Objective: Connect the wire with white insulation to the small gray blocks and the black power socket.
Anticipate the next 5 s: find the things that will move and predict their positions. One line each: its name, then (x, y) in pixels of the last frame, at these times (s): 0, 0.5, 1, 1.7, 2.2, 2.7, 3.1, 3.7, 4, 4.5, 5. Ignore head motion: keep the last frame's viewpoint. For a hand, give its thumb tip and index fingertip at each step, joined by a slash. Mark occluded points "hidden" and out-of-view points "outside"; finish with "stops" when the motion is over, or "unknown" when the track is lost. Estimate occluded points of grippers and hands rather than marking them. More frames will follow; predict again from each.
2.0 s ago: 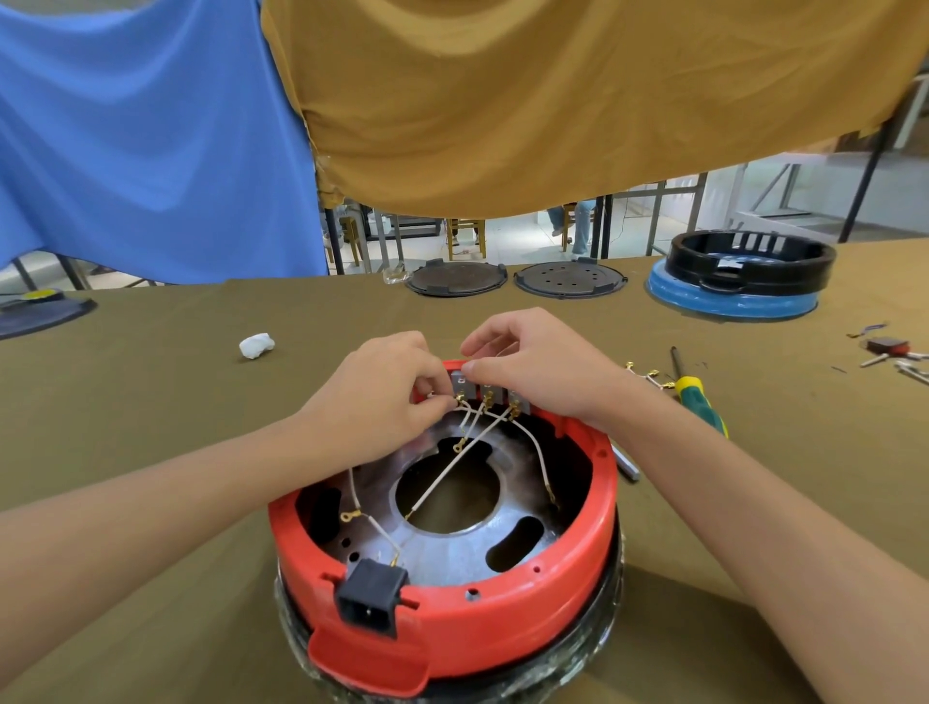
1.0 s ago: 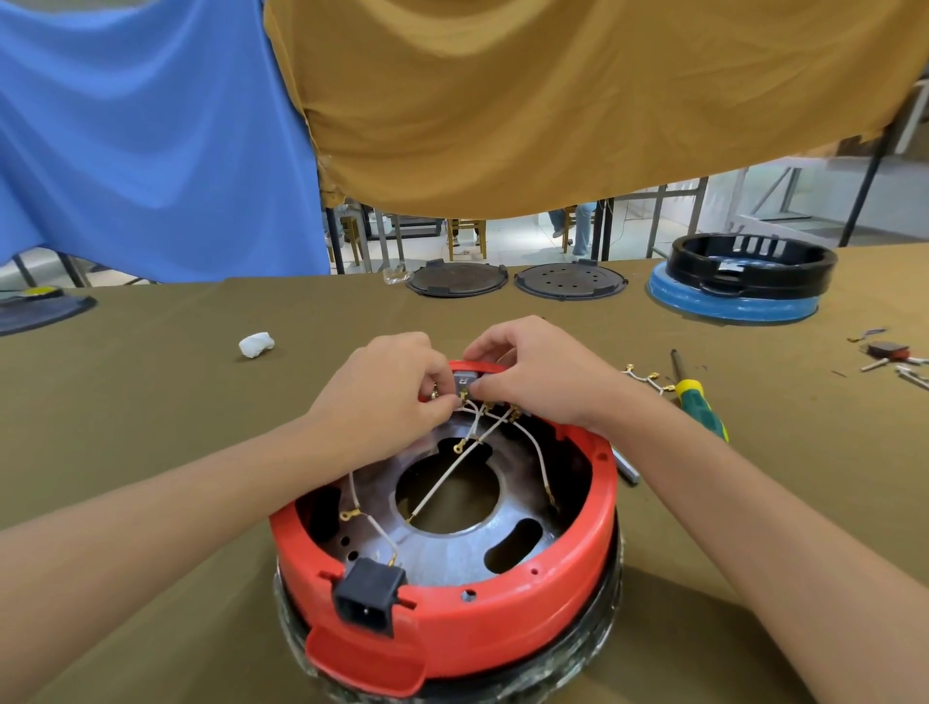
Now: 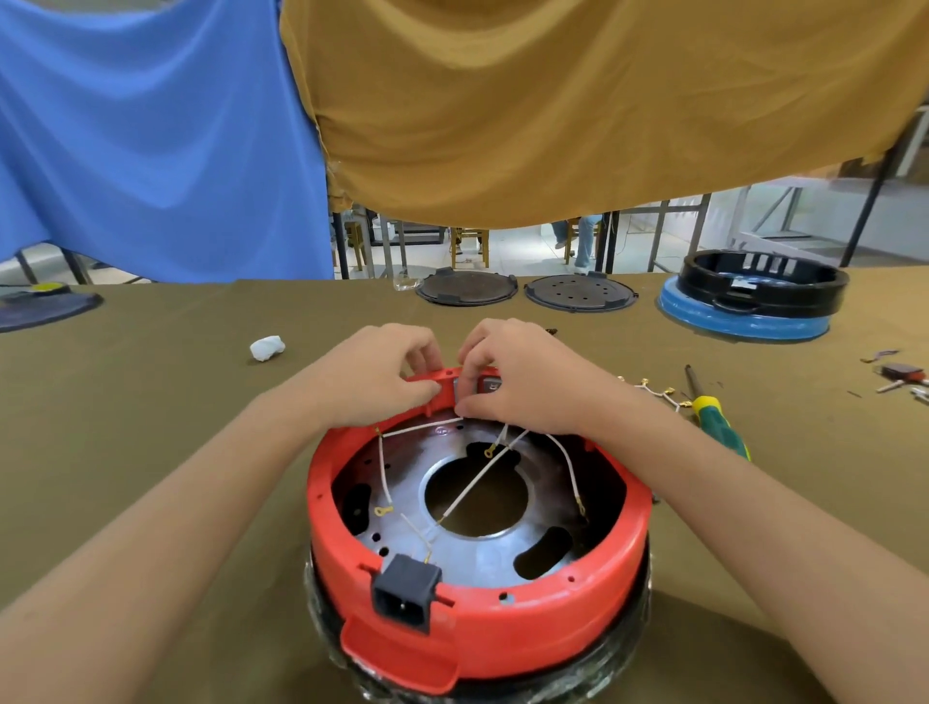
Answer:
left hand: (442, 386)/(447, 375) (456, 398)/(452, 393) (459, 405)/(465, 405) (456, 405)/(471, 401) (453, 403)/(470, 400) (447, 395)/(456, 381) (445, 396)/(451, 370) (427, 385)/(456, 399) (434, 398)/(466, 406) (431, 399)/(466, 407) (424, 389)/(447, 372)
right hand: (452, 402)/(460, 406) (467, 407)/(469, 413) (460, 412)/(474, 416) (458, 414)/(477, 415) (455, 410)/(474, 414) (453, 405)/(458, 366) (451, 406)/(453, 364) (490, 357)/(495, 367) (496, 410)/(484, 414) (482, 417)/(480, 425) (485, 390)/(473, 402)

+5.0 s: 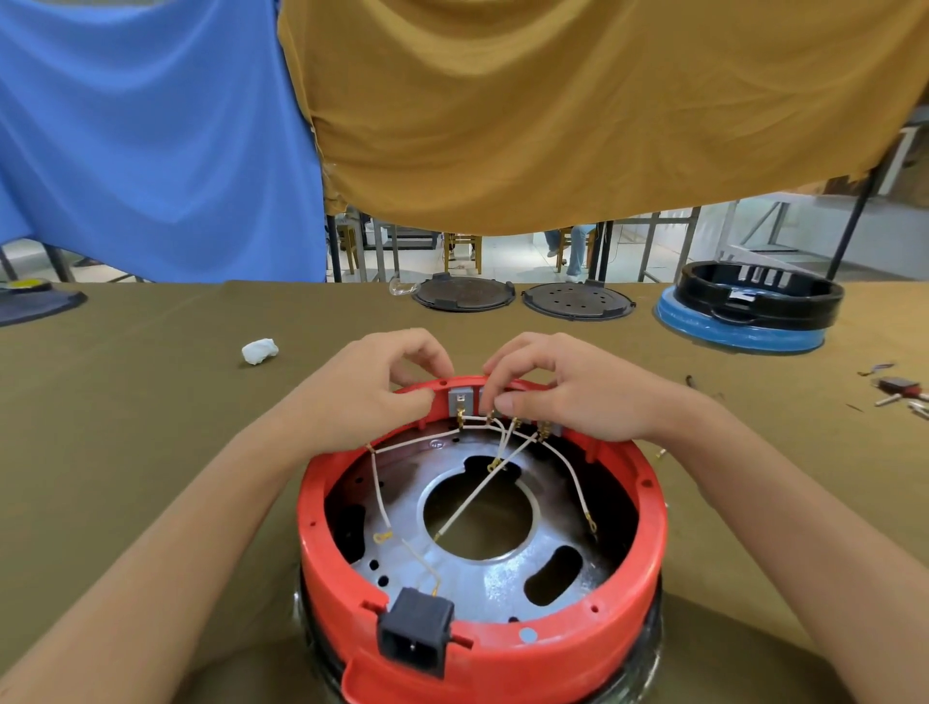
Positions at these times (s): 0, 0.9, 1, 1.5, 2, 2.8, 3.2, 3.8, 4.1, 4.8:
round red cooker housing with black base: (480, 544) (474, 544) (476, 545) (468, 543) (470, 543) (475, 541) (474, 540) (412, 470) (415, 444) (463, 441)
short white wire with brass terminals: hidden hidden hidden hidden hidden hidden hidden (614, 422) (614, 424) (626, 359)
left hand: (426, 396)/(451, 380) (458, 417)/(464, 389) (461, 416)/(462, 391) (446, 406)/(463, 379) (444, 402)/(464, 377) (447, 405)/(464, 372) (428, 396)/(450, 355) (350, 380)/(350, 362) (343, 378)/(343, 359) (365, 391)/(389, 349)
right hand: (490, 399)/(477, 411) (476, 410)/(472, 388) (478, 412)/(474, 389) (474, 404)/(472, 386) (478, 403)/(469, 392) (480, 404)/(469, 390) (481, 401)/(475, 389) (611, 296)/(599, 324) (599, 385)/(626, 398) (622, 317)/(613, 336)

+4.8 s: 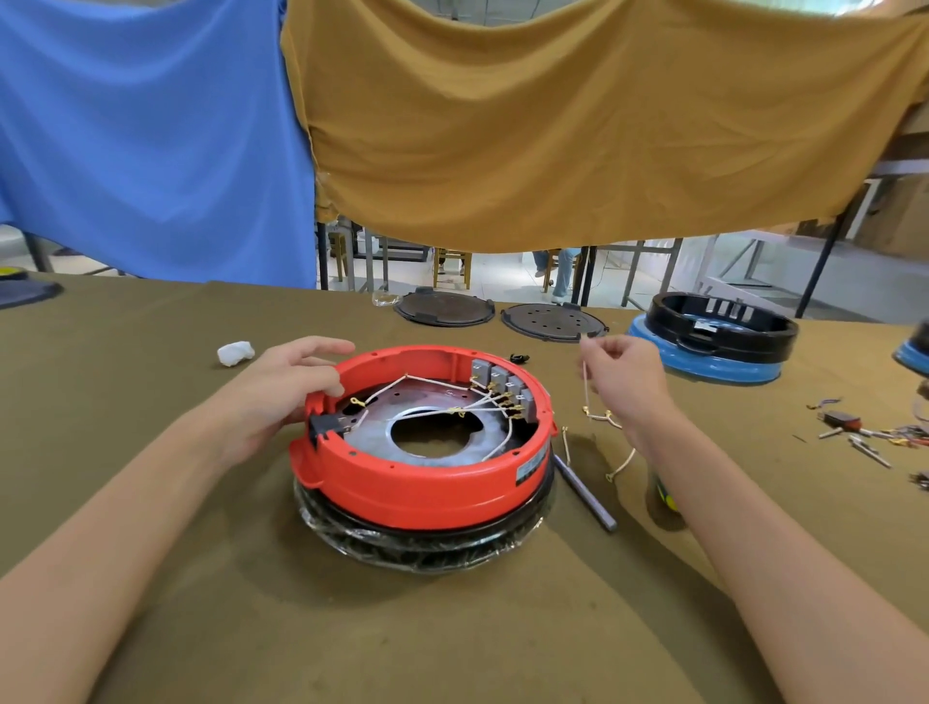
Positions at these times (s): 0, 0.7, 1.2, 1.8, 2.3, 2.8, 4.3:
round red cooker housing with black base: (427, 451) (448, 460) (443, 478) stops
short white wire with brass terminals: (585, 380) (507, 366) (485, 373) (456, 382) (475, 381) (477, 376) (464, 397)
left hand: (335, 397)/(361, 359) (355, 399)/(383, 359) (423, 391)/(426, 374) (423, 377)/(428, 371) (420, 373)/(430, 370) (418, 367)/(428, 368) (343, 373)/(369, 367)
right hand: (586, 341)/(577, 358) (489, 330)/(481, 329) (444, 378)/(443, 367) (442, 374)/(438, 369) (442, 377)/(439, 369) (440, 365)/(434, 354) (452, 403)/(445, 402)

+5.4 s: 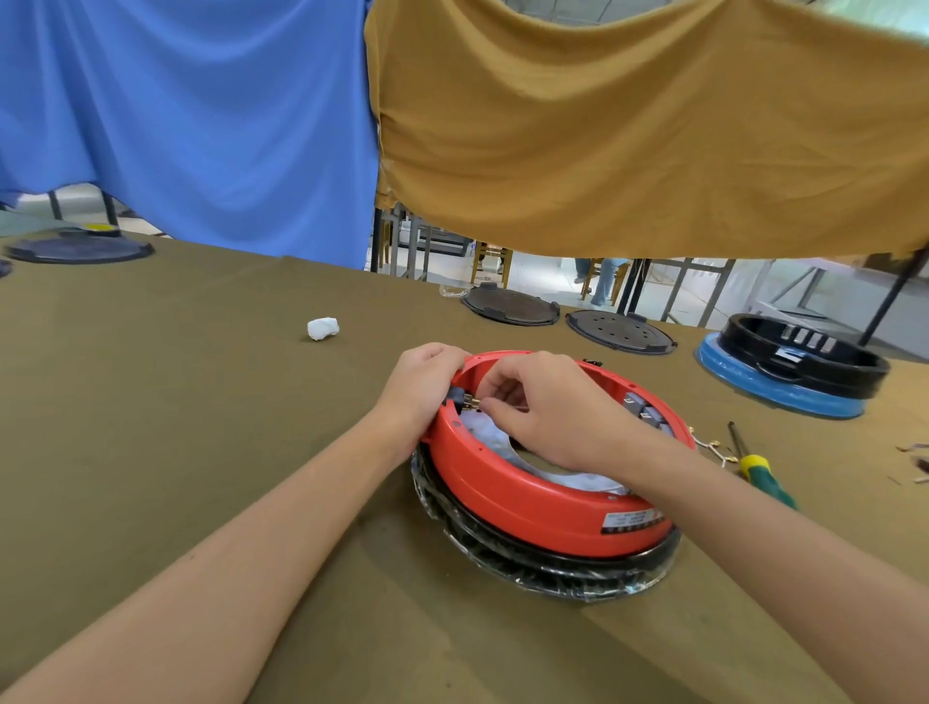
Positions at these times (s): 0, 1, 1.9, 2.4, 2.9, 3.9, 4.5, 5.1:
round red cooker housing with black base: (549, 473) (549, 474) (554, 474) (551, 475) (553, 477) (522, 465) (547, 488) (587, 521)
short white wire with brass terminals: (479, 405) (472, 406) (512, 415) (480, 408) (500, 420) (546, 447) stops
short white wire with brass terminals: hidden hidden hidden hidden hidden (656, 462) (693, 355) (556, 358)
left hand: (458, 361)/(481, 365) (457, 362)/(479, 365) (466, 361)/(479, 365) (466, 365)/(479, 366) (466, 372)/(472, 375) (445, 369)/(464, 355) (465, 389)/(485, 375) (542, 363)/(544, 356)
right hand: (482, 397)/(477, 407) (472, 401)/(468, 410) (517, 412)/(520, 410) (486, 405)/(489, 415) (478, 400)/(482, 415) (657, 416)/(662, 430) (685, 355)/(683, 348) (555, 367)/(555, 345)

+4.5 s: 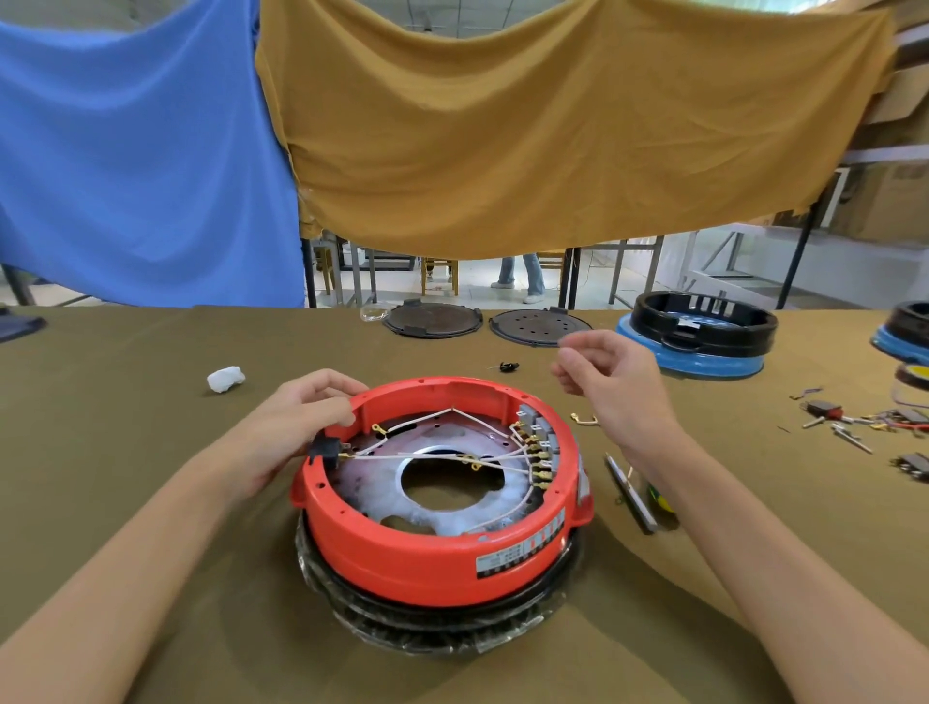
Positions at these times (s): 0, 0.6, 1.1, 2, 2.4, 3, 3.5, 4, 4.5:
round red cooker housing with black base: (441, 508) (464, 540) stops
short white wire with brass terminals: (566, 350) (416, 381) (418, 383) (423, 377) (428, 385) (416, 385) (412, 363) (418, 420) (449, 406)
left hand: (349, 423)/(373, 404) (410, 386)/(409, 380) (411, 382)/(420, 381) (415, 385)/(421, 391) (421, 392)/(420, 399) (409, 384)/(414, 399) (409, 363)/(412, 380) (412, 377)/(423, 357) (411, 381)/(411, 384)
right hand: (562, 350)/(559, 345) (421, 389)/(418, 368) (424, 388)/(423, 384) (438, 372)/(428, 379) (439, 379)/(435, 388) (425, 387)/(421, 378) (422, 380)/(422, 365) (429, 388)/(425, 387) (428, 382)/(415, 405)

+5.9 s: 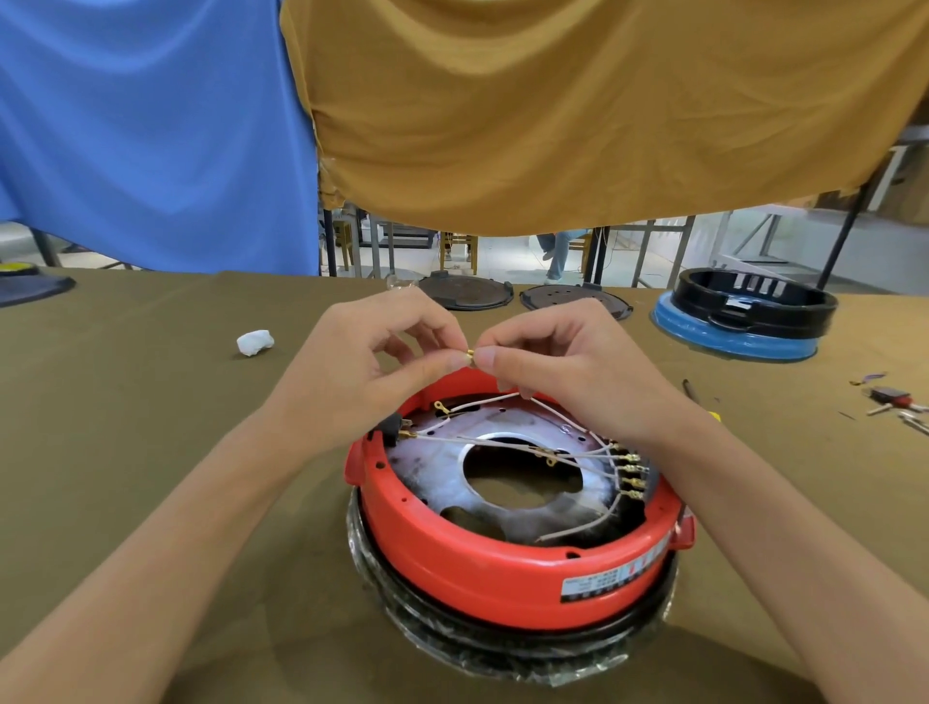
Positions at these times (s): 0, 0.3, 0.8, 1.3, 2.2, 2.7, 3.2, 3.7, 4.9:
short white wire with brass terminals: (501, 377) (477, 393) (427, 415) (419, 422) (419, 422) hidden hidden hidden (458, 418)
left hand: (464, 355)/(465, 345) (409, 342)/(422, 329) (415, 374)/(438, 367) (415, 374)/(439, 369) (418, 375)/(440, 369) (418, 377)/(438, 369) (416, 381)/(433, 374) (421, 380)/(434, 375) (413, 380)/(442, 351)
right hand: (480, 359)/(475, 373) (464, 394)/(464, 401) (428, 411)/(428, 426) (419, 422)/(417, 436) (421, 413)/(415, 428) (413, 412)/(416, 432) (413, 412)/(428, 428) (414, 412)/(418, 428) (581, 305)/(563, 312)

